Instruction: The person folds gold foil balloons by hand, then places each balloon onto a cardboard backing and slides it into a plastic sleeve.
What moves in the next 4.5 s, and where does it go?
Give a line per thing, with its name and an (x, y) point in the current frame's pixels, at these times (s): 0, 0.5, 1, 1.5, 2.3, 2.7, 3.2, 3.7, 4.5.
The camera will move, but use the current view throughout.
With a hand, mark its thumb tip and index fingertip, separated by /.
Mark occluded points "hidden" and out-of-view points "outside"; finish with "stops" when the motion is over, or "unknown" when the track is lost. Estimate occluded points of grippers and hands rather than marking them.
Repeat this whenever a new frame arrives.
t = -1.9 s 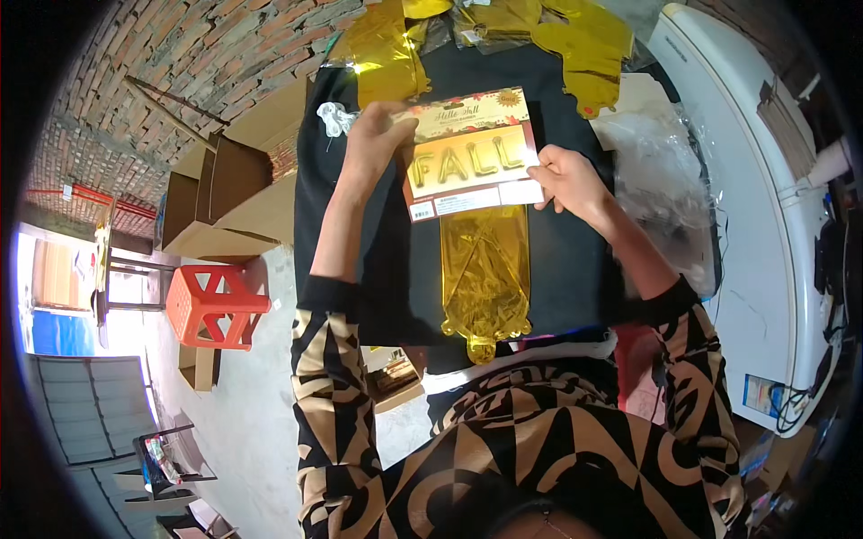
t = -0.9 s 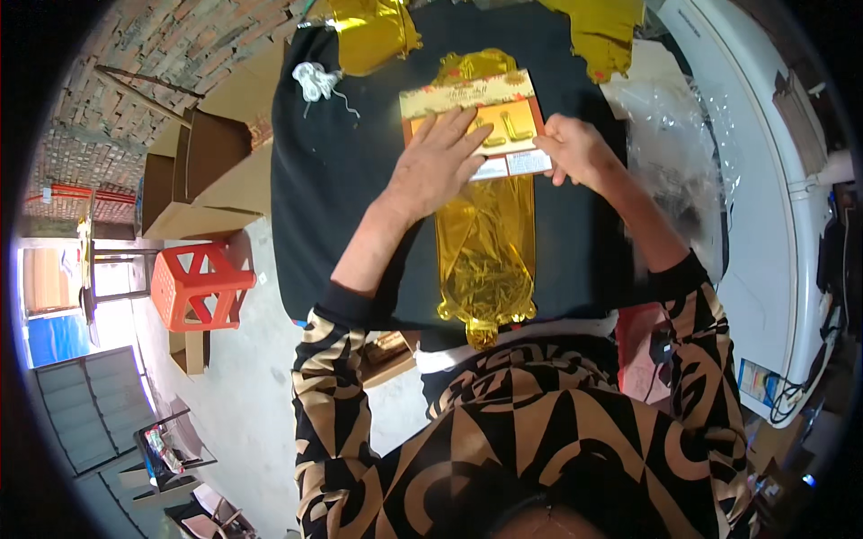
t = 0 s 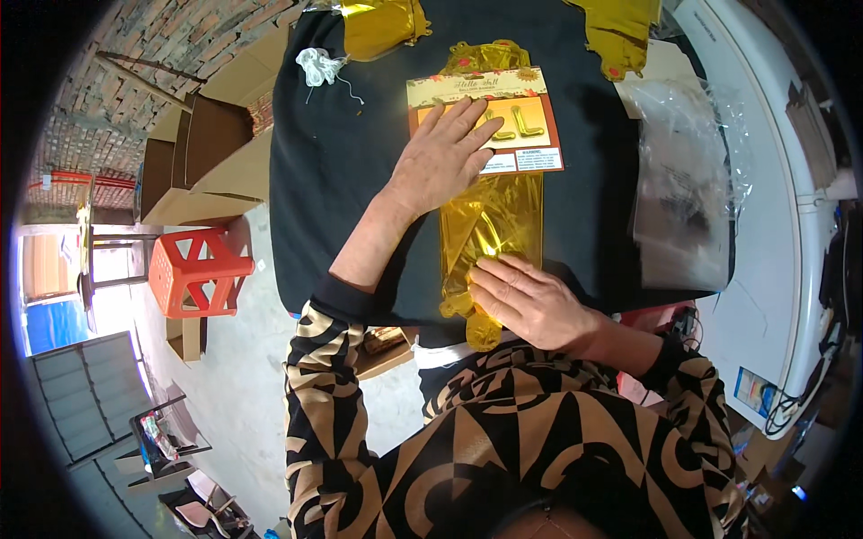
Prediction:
gold foil balloon: (491, 209) (458, 200) (492, 111) (498, 117) (491, 111) (493, 110) (495, 109) (493, 103) (498, 99)
left hand: (491, 154)/(500, 117) (479, 112)/(478, 92) (438, 114)/(445, 94) (461, 130)/(440, 88) (431, 187)/(422, 106) (430, 180)/(436, 108) (427, 175)/(435, 104) (435, 172)/(439, 100) (431, 158)/(440, 93)
right hand: (493, 312)/(473, 288) (501, 218)/(478, 209) (471, 53)/(503, 67) (484, 55)/(483, 71) (524, 126)/(519, 127) (524, 119)/(513, 118) (524, 110)/(514, 110) (522, 99)/(512, 102) (527, 94)/(516, 97)

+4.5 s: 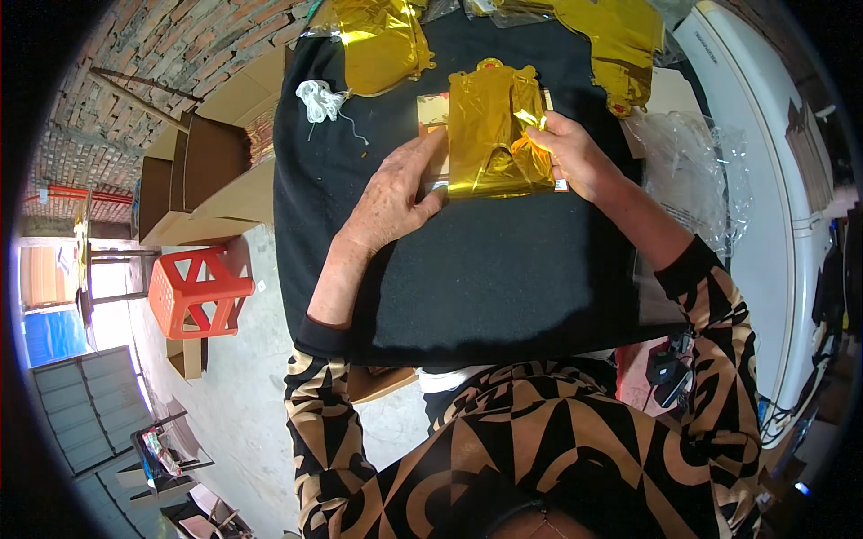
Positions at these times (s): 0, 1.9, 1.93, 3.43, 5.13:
left hand: (433, 192)/(440, 128) (436, 181)/(447, 122) (437, 181)/(448, 122) (493, 179)/(497, 136) (492, 179)/(497, 139)
right hand: (525, 125)/(514, 127) (516, 119)/(527, 117) (516, 118)/(527, 117) (525, 102)/(529, 112) (503, 92)/(519, 74)

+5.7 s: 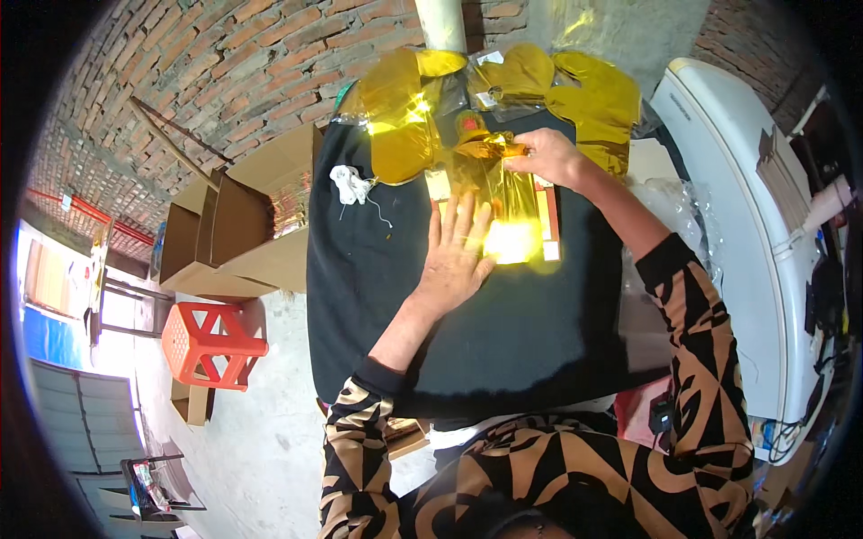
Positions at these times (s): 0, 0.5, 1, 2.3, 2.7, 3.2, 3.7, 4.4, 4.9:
printed cardboard backing card: (492, 213) (507, 301) (509, 308) stops
gold foil balloon: (494, 197) (511, 319) (516, 328) (511, 330) (512, 326) stops
left hand: (494, 255)/(486, 207) (414, 311)/(403, 272) (531, 300)/(539, 264) (520, 306)/(513, 257) (506, 304)/(499, 258) (506, 301)/(500, 255) (489, 292)/(483, 246) (442, 353)/(454, 281) (449, 352)/(458, 295)
right hand: (507, 165)/(510, 157) (546, 337)/(542, 334) (543, 355)/(542, 350) (509, 317)/(518, 254) (509, 319)/(524, 255) (516, 328)/(527, 266) (518, 333)/(526, 273) (581, 352)/(573, 296) (565, 360)/(566, 310)

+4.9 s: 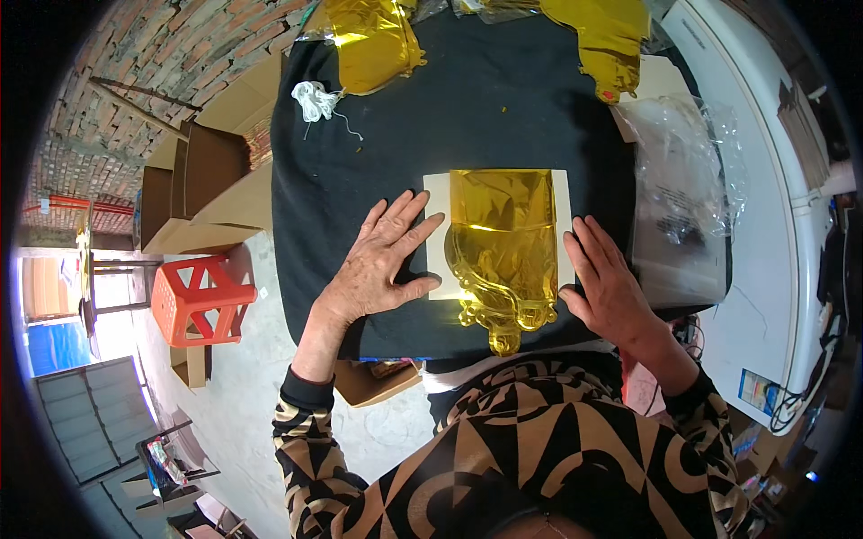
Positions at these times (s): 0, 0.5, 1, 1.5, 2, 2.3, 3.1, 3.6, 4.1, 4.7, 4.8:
printed cardboard backing card: (499, 234) (500, 231) (496, 232) (497, 229) (497, 229) (495, 247) (675, 281) (528, 139) (504, 167) stops
gold foil balloon: (504, 249) (504, 249) (509, 248) (512, 248) (510, 250) (514, 250) (514, 259) (508, 281) stops
left hand: (434, 284)/(441, 217) (464, 248)/(476, 186) (510, 239)/(520, 188) (509, 235)/(521, 187) (507, 234)/(518, 185) (507, 233)/(518, 184) (506, 232)/(516, 179) (429, 237)/(427, 195) (425, 230)/(434, 192) (460, 241)/(477, 208) (460, 240)/(478, 207)
right hand: (567, 293)/(569, 236) (563, 292)/(564, 235) (563, 290)/(562, 235) (564, 184)/(569, 167) (555, 194)/(559, 171) (558, 223)/(557, 192) (756, 232)/(732, 196) (615, 120)/(604, 108) (560, 131)/(561, 129) (560, 134)/(566, 110) (565, 139)/(569, 108)

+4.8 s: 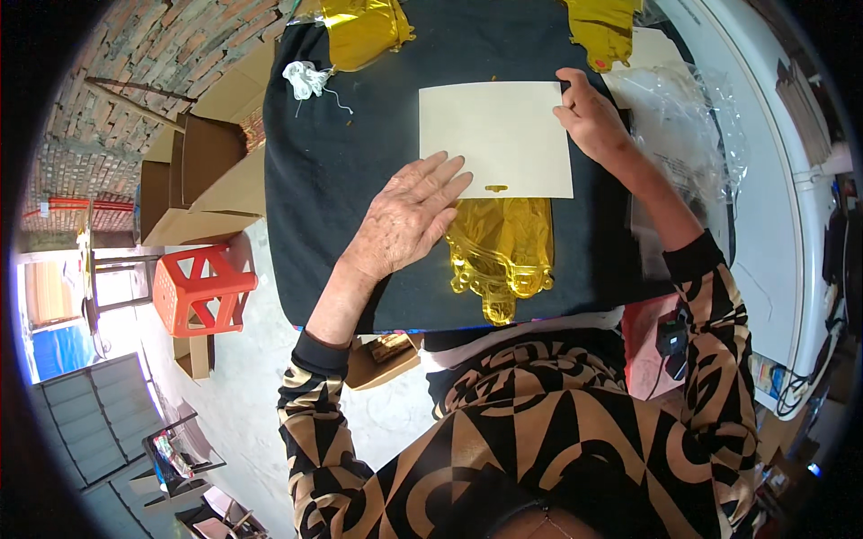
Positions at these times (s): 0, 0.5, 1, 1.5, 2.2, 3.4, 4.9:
printed cardboard backing card: (495, 139) (492, 139) (491, 142) (490, 143) (488, 141) (492, 141) (490, 160)
gold foil balloon: (500, 245) (500, 245) (492, 249) (489, 248) (490, 206) (501, 218) (502, 229)
left hand: (451, 210)/(467, 176) (446, 210)/(465, 175) (446, 212)/(468, 173) (448, 215)/(469, 174) (449, 236)/(447, 204) (470, 247)/(477, 223) (472, 242)/(480, 212)
right hand: (556, 109)/(558, 78) (560, 256)/(539, 229) (515, 312)/(498, 265) (512, 282)/(501, 263) (494, 182)/(506, 190) (550, 240)/(541, 222) (499, 157)/(483, 115)

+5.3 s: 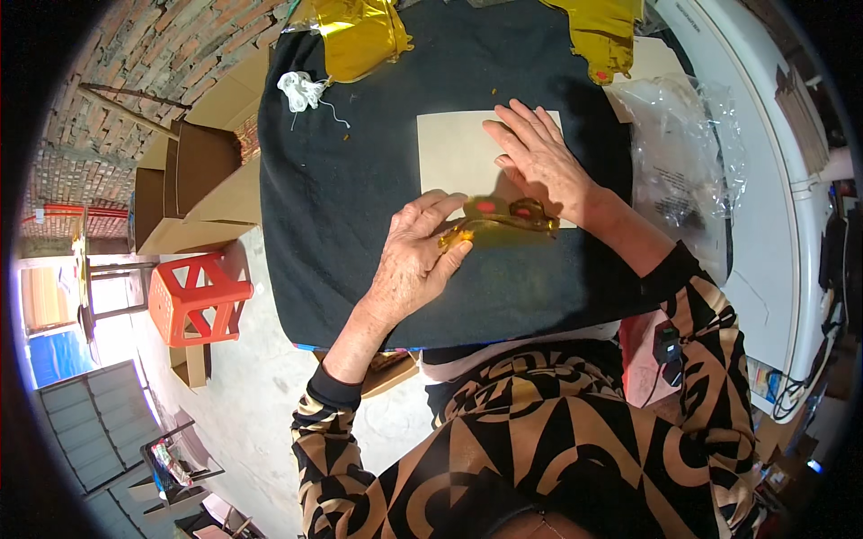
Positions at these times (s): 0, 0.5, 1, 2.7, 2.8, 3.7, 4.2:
printed cardboard backing card: (495, 170) (492, 169) (494, 160) (494, 160) (494, 160) (494, 160) (500, 110)
gold foil balloon: (499, 222) (502, 199) stops
left hand: (468, 247)/(465, 230) (464, 228)/(458, 219) (467, 229)/(458, 215) (535, 257)/(529, 196) (534, 257)/(528, 196) (524, 251)/(530, 202) (532, 255)/(534, 203)
right hand: (502, 163)/(488, 122) (520, 157)/(501, 128) (559, 239)/(557, 217) (548, 220)/(551, 220) (548, 220)/(552, 220) (539, 177)/(541, 118) (526, 62)/(529, 59)

